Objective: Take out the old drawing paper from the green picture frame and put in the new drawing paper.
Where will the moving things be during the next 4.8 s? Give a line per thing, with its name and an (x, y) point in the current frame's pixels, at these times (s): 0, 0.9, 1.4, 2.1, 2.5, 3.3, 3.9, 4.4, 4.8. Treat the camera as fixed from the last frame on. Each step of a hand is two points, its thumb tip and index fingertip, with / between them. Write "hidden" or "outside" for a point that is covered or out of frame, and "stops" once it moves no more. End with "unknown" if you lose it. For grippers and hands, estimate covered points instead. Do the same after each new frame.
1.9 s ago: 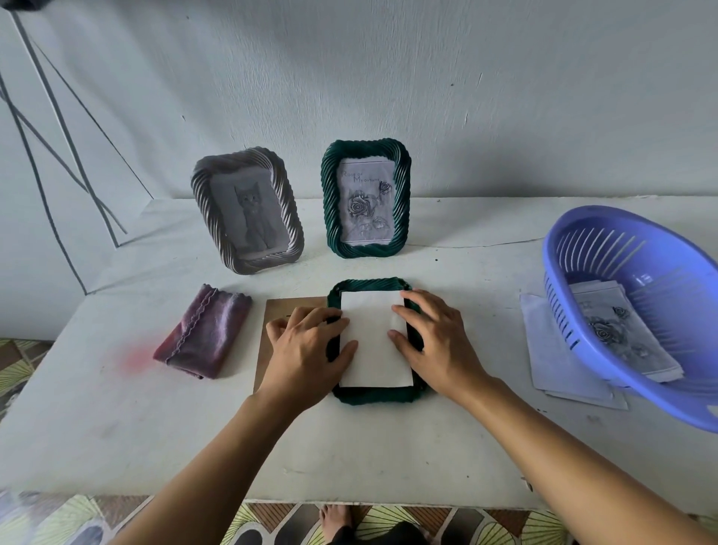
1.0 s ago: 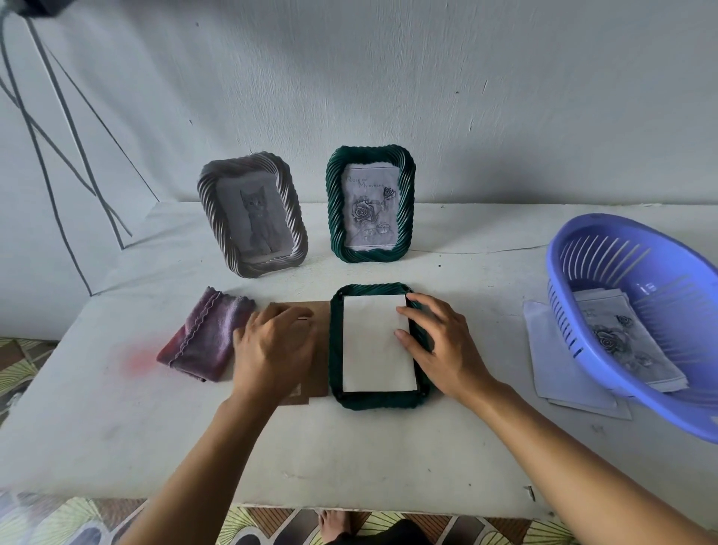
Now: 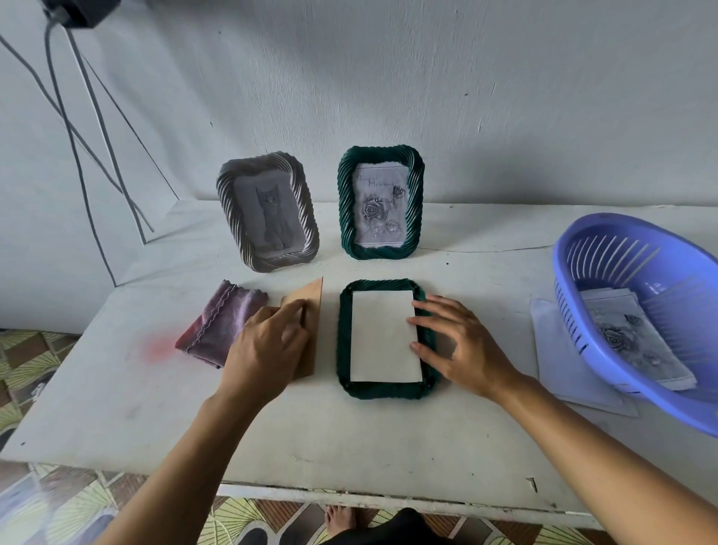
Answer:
brown cardboard back panel: (301, 328) (386, 331) (387, 331) (381, 335) (383, 335) stops
left hand: (298, 326)/(309, 306) (396, 322)/(385, 327) (394, 321)/(383, 333) (360, 377)/(355, 338) (372, 386)/(361, 343) (386, 377)/(366, 347) (396, 373)/(364, 333) (401, 386)/(400, 332) (405, 387)/(395, 338)

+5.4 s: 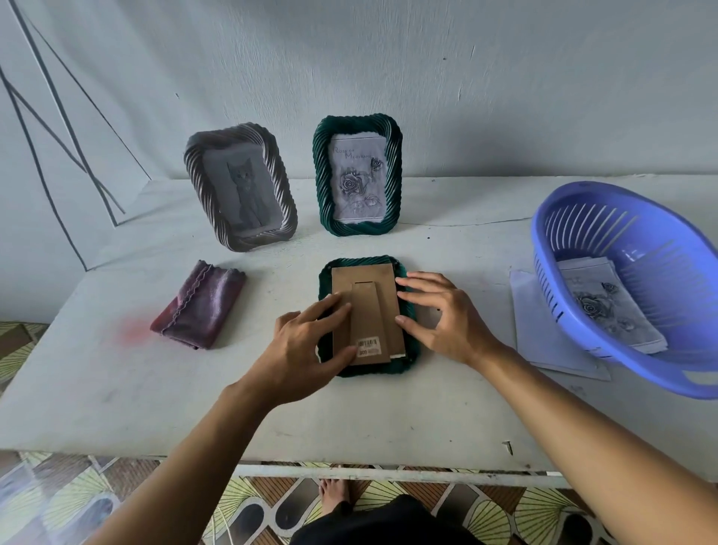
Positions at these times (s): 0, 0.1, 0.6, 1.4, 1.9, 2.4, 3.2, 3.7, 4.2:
left hand: (356, 345)/(351, 301) (356, 356)/(349, 300) (368, 366)/(352, 314) (341, 299)/(341, 289) (342, 288)/(332, 265) (340, 278)/(334, 265) (341, 277)/(334, 264) (342, 279)/(333, 267) (321, 340)/(315, 334)
right hand: (396, 317)/(397, 292) (397, 319)/(397, 291) (398, 321)/(393, 290) (389, 294)/(402, 300) (386, 294)/(394, 264) (385, 293)/(391, 258) (382, 294)/(388, 266) (385, 293)/(390, 265) (400, 324)/(400, 315)

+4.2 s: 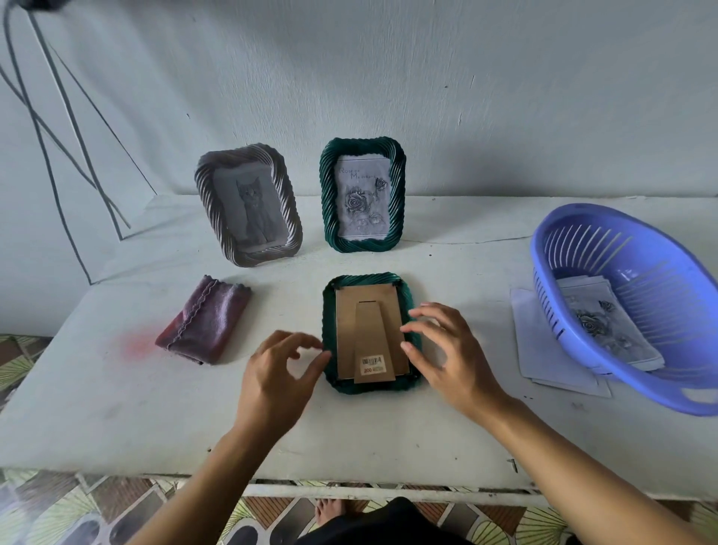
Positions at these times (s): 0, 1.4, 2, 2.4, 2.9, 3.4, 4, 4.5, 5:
green picture frame: (370, 333) (371, 333) (372, 333) (370, 331) (371, 332) (369, 331) (372, 329) (382, 316) (370, 305)
brown cardboard back panel: (370, 331) (371, 332) (372, 331) (370, 331) (370, 333) (369, 331) (371, 329) (379, 313) (362, 314)
left hand: (327, 355)/(321, 350) (350, 384)/(345, 367) (341, 369)/(345, 374) (377, 369)/(376, 347) (377, 369)/(376, 345) (375, 365)/(375, 345) (376, 349)/(376, 321) (398, 321)/(392, 299) (381, 284)/(370, 245)
right hand: (405, 341)/(404, 331) (404, 374)/(404, 368) (404, 378)/(419, 365) (403, 377)/(418, 372) (406, 375)/(408, 370) (398, 347)/(411, 352) (397, 323)/(413, 310) (411, 293)/(411, 284) (390, 271)/(374, 255)

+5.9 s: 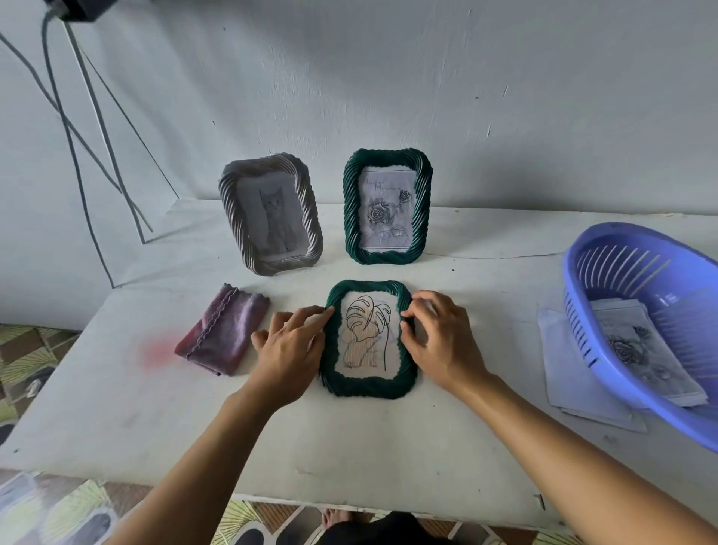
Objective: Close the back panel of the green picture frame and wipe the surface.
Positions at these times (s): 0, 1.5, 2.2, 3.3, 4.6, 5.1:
green picture frame: (369, 338) (369, 353) (368, 337) stops
purple cloth: (223, 329) (370, 317) (371, 313) (379, 311) (387, 316) (395, 346)
left hand: (321, 328)/(334, 308) (354, 303)/(344, 304) (333, 358)/(329, 308) (350, 378)/(331, 310) stops
right hand: (407, 325)/(410, 321) (371, 302)/(389, 279) (368, 329)/(370, 305) (401, 323)/(380, 313) (408, 318)/(388, 318) (409, 340)/(395, 350)

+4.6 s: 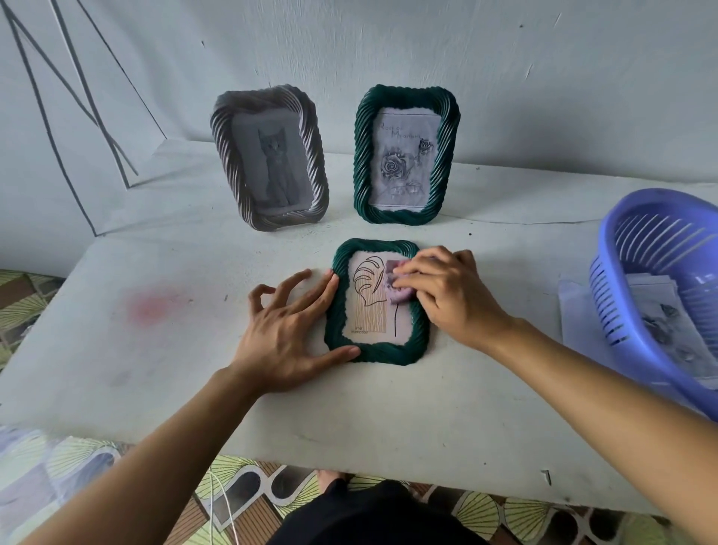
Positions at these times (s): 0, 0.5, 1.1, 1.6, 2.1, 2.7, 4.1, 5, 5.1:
purple cloth: (398, 281) (405, 315) (357, 273) (399, 321) (391, 256) (368, 239) (238, 291) (225, 286) (225, 286)
left hand: (355, 346)/(336, 271) (355, 345)/(336, 271) (356, 347)/(336, 272) (358, 349)/(337, 272) (358, 348)/(337, 270) (341, 227)/(358, 242) (229, 273)/(236, 265) (324, 282)/(316, 265) (341, 285)/(332, 269)
right hand: (420, 284)/(398, 284) (421, 309)/(405, 318) (370, 279)/(352, 273) (411, 315)/(394, 329) (401, 260)/(382, 251) (366, 249)/(372, 229) (415, 268)/(427, 256) (418, 268)/(430, 266) (417, 270)/(427, 264)

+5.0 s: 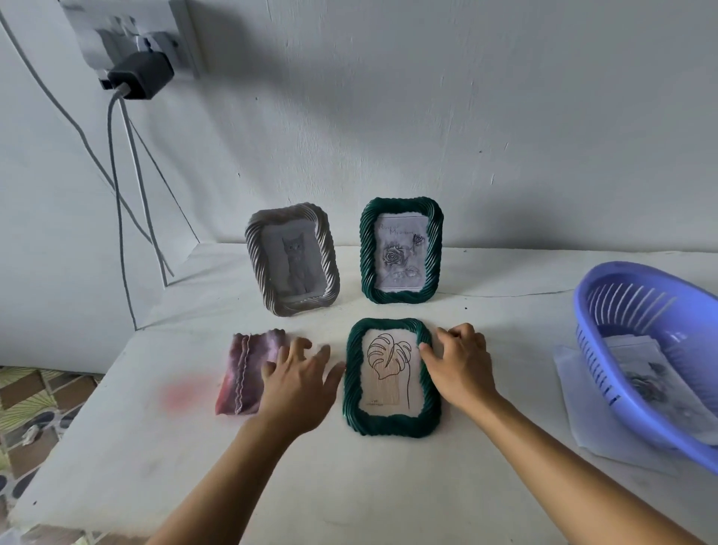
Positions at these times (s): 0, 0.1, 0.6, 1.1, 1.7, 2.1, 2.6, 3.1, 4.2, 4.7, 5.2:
green picture frame: (392, 376) (392, 376) (412, 351) (478, 320) (516, 233) (506, 252) (509, 256) (510, 258) stops
purple plastic basket: (654, 360) (654, 360) (654, 360) (654, 360) (654, 360) (654, 360) (654, 360) (654, 360) (654, 360) (694, 376) outside
leaf drawing paper: (390, 373) (390, 373) (420, 346) (494, 311) (528, 225) (515, 245) (514, 252) (515, 257) (508, 264) stops
left hand: (342, 359)/(333, 345) (357, 362)/(347, 348) (380, 340)/(371, 309) (441, 303)/(439, 276) (473, 239)/(480, 205) (465, 261)/(469, 226) (459, 274)/(466, 225) (469, 279)/(472, 227) (509, 338)/(517, 334) (580, 385)/(565, 338) (587, 383)/(573, 340)
right hand: (424, 342)/(434, 339) (423, 343)/(432, 338) (449, 327)/(458, 301) (524, 309)/(530, 280) (557, 240)/(563, 207) (548, 251)/(554, 227) (552, 258)/(559, 206) (546, 261)/(571, 205) (579, 317)/(590, 289) (596, 333)/(592, 297) (657, 341)/(650, 306)

